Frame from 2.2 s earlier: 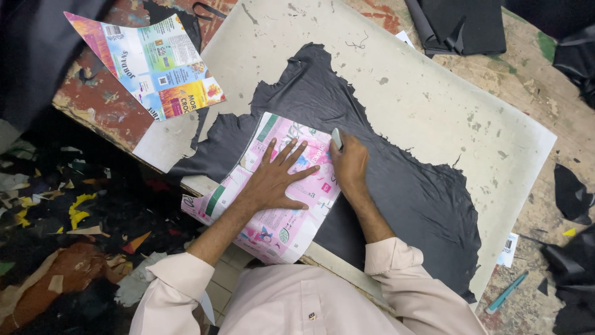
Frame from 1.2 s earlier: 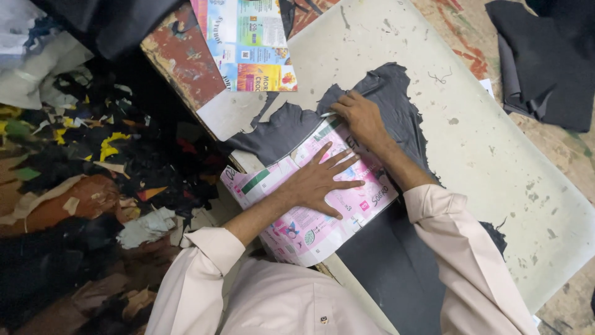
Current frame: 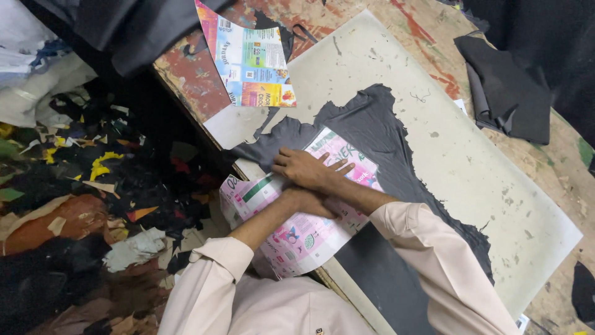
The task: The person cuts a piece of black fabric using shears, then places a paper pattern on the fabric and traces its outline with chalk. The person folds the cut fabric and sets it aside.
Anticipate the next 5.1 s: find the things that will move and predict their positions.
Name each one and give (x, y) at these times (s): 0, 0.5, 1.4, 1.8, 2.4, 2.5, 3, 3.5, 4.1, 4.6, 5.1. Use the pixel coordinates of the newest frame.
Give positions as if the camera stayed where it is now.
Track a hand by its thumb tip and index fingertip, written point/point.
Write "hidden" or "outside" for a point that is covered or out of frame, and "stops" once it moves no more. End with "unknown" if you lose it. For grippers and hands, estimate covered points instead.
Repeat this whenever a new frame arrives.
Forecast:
pink printed paper pattern: (299, 203) (299, 203) (299, 203) (299, 203) (299, 203) (299, 203) (299, 203) (299, 203) (306, 202) (322, 204) (319, 208)
pale green tailor's chalk: (309, 143) (333, 122) (393, 179) (386, 193) (388, 221) (386, 217) (320, 280) (346, 281) (380, 282) stops
left hand: (338, 222)/(356, 184) (343, 225)/(363, 194) (339, 230)/(362, 200) (338, 232)/(362, 202) (328, 235)/(355, 202) (323, 236)/(351, 203) (326, 244)/(355, 211) (333, 236)/(356, 214) (299, 232)/(271, 181) (297, 224)/(263, 179) (267, 201)/(250, 187)
right hand: (286, 175)/(279, 169) (342, 126)/(337, 120) (391, 181)/(397, 171) (382, 201)/(386, 185) (380, 217)/(392, 211) (378, 214)/(391, 210) (315, 275)/(333, 273) (355, 267)/(376, 251) (322, 218)/(346, 199) (320, 206)/(333, 178) (323, 199)/(341, 178)

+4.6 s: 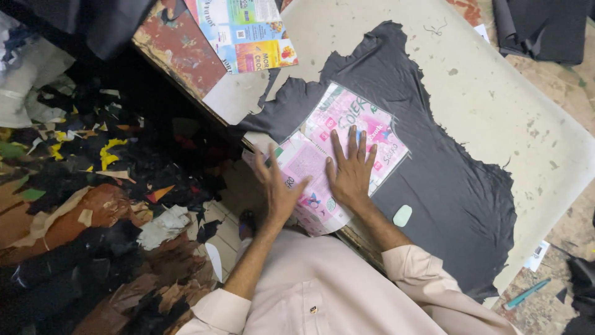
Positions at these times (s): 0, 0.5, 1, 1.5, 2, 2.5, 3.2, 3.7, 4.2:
pink printed paper pattern: (330, 158) (330, 164) (322, 172) (320, 172) (313, 168) (317, 161) (319, 152) (320, 158) (319, 162)
left hand: (311, 182)/(269, 147) (278, 167)/(258, 157) (267, 165)/(258, 162) (267, 161)/(261, 158) (282, 167)/(265, 152) (286, 157)/(272, 142) (289, 156)/(271, 135) (291, 158)/(259, 121) (290, 158)/(255, 120)
right hand: (329, 160)/(336, 131) (331, 153)/(343, 129) (332, 152)/(348, 129) (334, 152)/(349, 129) (334, 148)/(352, 126) (338, 155)/(365, 128) (295, 122)/(309, 90) (281, 102)/(300, 70) (312, 157)/(335, 125)

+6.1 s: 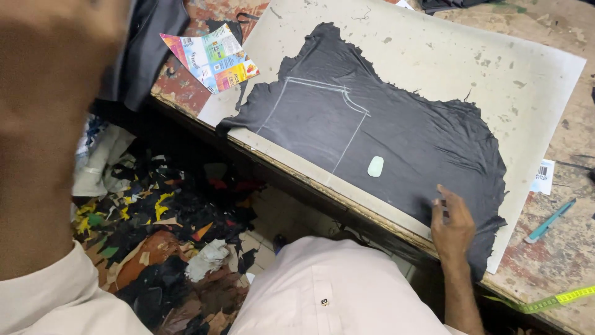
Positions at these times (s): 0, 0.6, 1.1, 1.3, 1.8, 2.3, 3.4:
pink printed paper pattern: hidden (243, 14) (461, 43) (498, 45) (404, 33) (390, 51) (390, 51)
teal utility knife: (549, 221) (549, 221) (549, 221) (549, 221) (549, 221) (538, 238) (438, 65)
left hand: outside (290, 38)/(268, 45) (436, 113)/(415, 116) (470, 83)/(454, 83) (350, 109)/(370, 96) (253, 137)/(252, 124) (314, 63)/(311, 45)
right hand: (439, 200)/(442, 186) (384, 189)/(396, 171) (388, 191)/(400, 176) (390, 194)/(399, 180) (450, 214)/(459, 203) (534, 241)/(548, 248) (445, 72)/(440, 60)

